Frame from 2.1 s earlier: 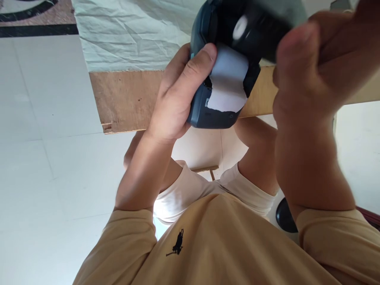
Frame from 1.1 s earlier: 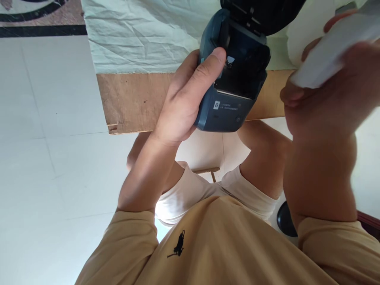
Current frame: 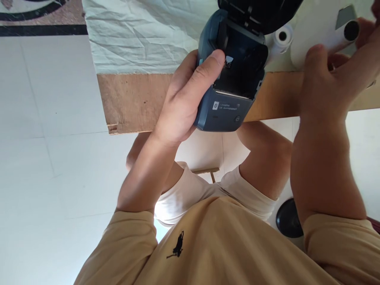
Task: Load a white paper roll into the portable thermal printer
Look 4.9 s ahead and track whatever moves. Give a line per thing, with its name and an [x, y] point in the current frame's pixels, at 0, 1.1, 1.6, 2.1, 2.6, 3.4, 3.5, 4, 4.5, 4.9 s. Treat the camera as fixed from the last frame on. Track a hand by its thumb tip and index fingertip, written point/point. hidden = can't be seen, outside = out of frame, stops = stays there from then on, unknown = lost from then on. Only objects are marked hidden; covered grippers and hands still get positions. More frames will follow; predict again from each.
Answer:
white paper roll with wide black core: [332, 41] [317, 40] [324, 44] [304, 60] [297, 64] [299, 60] [293, 58] [253, 46] [237, 72] [240, 77]
left hand: [217, 37]/[217, 73] [220, 38]/[218, 73] [219, 40]/[220, 75] [221, 40]/[218, 77] [222, 35]/[224, 74] [222, 43]/[222, 72] [224, 46]/[222, 71] [220, 30]/[224, 70] [226, 39]/[225, 77] [242, 91]/[234, 21]
right hand: [318, 59]/outside [301, 56]/[338, 10] [309, 67]/outside [298, 74]/[312, 40] [295, 70]/[293, 53] [289, 71]/[307, 33] unknown

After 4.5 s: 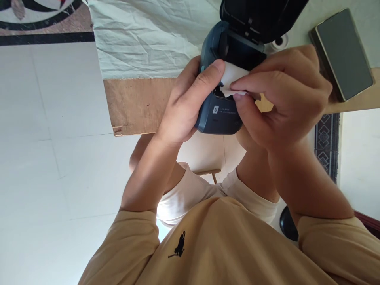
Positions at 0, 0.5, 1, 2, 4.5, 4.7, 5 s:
dark blue portable thermal printer: [229, 84] [230, 84] [236, 80] [232, 79] [227, 83] stops
white paper roll with wide black core: [235, 78] [237, 83] [240, 108] [233, 109] [340, 43] [324, 40] [321, 35]
left hand: [223, 50]/[224, 83] [239, 95]/[230, 33] [235, 95]/[233, 35] [202, 48]/[220, 72] [212, 54]/[213, 81] [211, 53]/[211, 80] [210, 53]/[212, 78]
right hand: [239, 101]/[231, 92] [254, 109]/[241, 99] [339, 50]/[292, 83] [255, 86]/[257, 116] [316, 57]/[326, 48] [297, 55]/[310, 44] unknown

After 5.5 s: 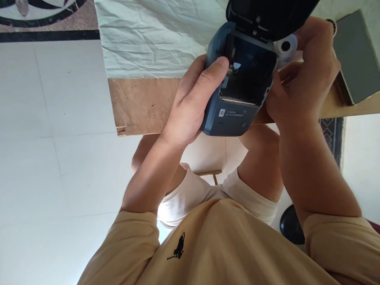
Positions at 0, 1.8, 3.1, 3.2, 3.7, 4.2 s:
dark blue portable thermal printer: [238, 83] [235, 83] [243, 80] [243, 82] [241, 82] [246, 80]
white paper roll with narrow core: [285, 49] [239, 79] [243, 114] [243, 116] [244, 115] [246, 118]
left hand: [222, 54]/[223, 80] [222, 51]/[221, 81] [232, 89]/[246, 57] [241, 84]/[246, 57] [248, 66]/[245, 65] [248, 60]/[246, 65]
right hand: [271, 76]/[284, 36] [255, 99]/[257, 92] [265, 85]/[262, 43] [264, 89]/[260, 47] [259, 92]/[259, 45] [269, 92]/[269, 37]

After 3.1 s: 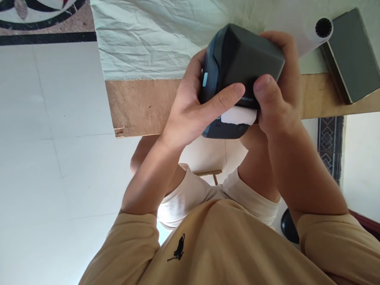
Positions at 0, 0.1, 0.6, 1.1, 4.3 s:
dark blue portable thermal printer: [239, 81] [238, 82] [237, 83] [241, 81] [233, 89]
white paper roll with narrow core: [239, 116] [238, 117] [239, 116] [242, 119] [329, 71]
left hand: [228, 89]/[241, 58] [235, 85]/[241, 58] [242, 67]/[240, 65] [241, 61]/[240, 66] [223, 59]/[229, 63]
right hand: [260, 86]/[257, 43] [260, 89]/[255, 47] [255, 93]/[254, 45] [264, 92]/[263, 38] [327, 80]/[332, 58]

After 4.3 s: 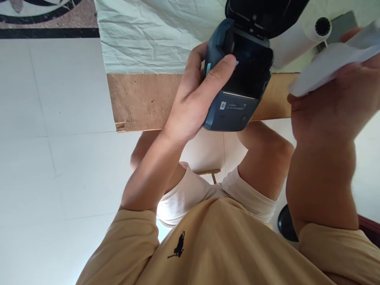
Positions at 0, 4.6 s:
dark blue portable thermal printer: [237, 81] [242, 74]
white paper roll with wide black core: [303, 38] [247, 108]
white paper roll with narrow core: [330, 65] [290, 60]
left hand: [229, 51]/[235, 55] [242, 99]/[243, 28]
right hand: [327, 75]/[331, 54] [351, 47]/[287, 80]

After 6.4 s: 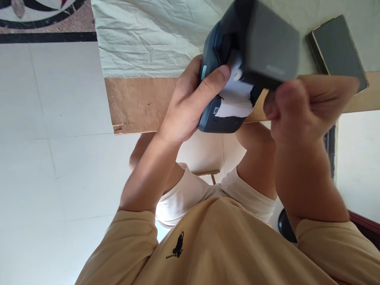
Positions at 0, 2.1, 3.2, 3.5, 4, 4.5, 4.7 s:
white paper roll with wide black core: [236, 85] [301, 54] hidden hidden hidden hidden hidden
white paper roll with narrow core: [279, 64] [279, 64] [293, 68] [292, 76] stops
left hand: [225, 55]/[224, 80] [227, 60]/[223, 83] [227, 62]/[223, 82] [226, 61]/[223, 81] [229, 60]/[229, 82] [229, 62]/[230, 81] [227, 63]/[229, 81]
right hand: [288, 80]/[279, 122] [294, 82]/[322, 46] [287, 87]/[312, 45] [280, 92]/[288, 64] [283, 88]/[307, 48] [275, 92]/[293, 62] [276, 92]/[315, 48]

